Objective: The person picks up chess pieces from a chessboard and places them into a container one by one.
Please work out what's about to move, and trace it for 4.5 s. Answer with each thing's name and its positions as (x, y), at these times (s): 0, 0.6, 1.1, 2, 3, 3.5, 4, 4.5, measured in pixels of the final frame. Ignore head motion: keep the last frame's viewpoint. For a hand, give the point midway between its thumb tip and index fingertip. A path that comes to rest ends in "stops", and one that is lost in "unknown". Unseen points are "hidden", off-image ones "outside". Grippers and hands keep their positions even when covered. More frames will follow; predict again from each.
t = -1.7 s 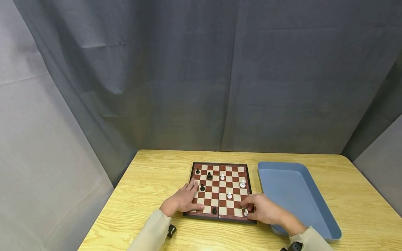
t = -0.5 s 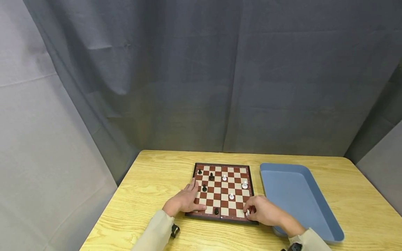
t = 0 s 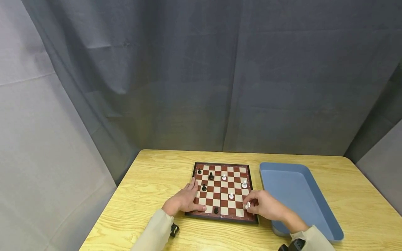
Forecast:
small white chess piece: (247, 206) (256, 194) (259, 185) (265, 175) (267, 174) (269, 176) (265, 180) hidden
right hand: (249, 205) (256, 193) (260, 185) (266, 176) (269, 174) (271, 176) (271, 174) (262, 174)

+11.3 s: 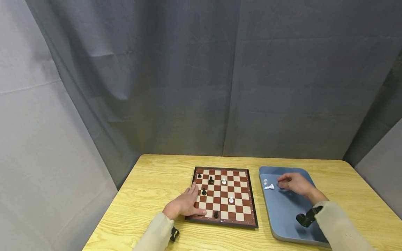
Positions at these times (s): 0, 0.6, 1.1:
right hand: (281, 181) (272, 179) (259, 184)

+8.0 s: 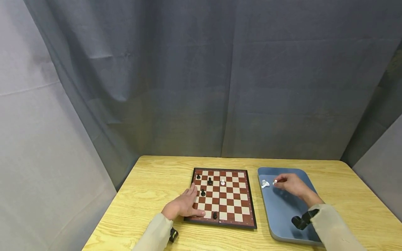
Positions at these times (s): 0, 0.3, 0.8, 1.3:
small white chess piece: (274, 182) (275, 183) (272, 191) (272, 191)
right hand: (277, 182) (278, 183) (276, 182) (264, 181)

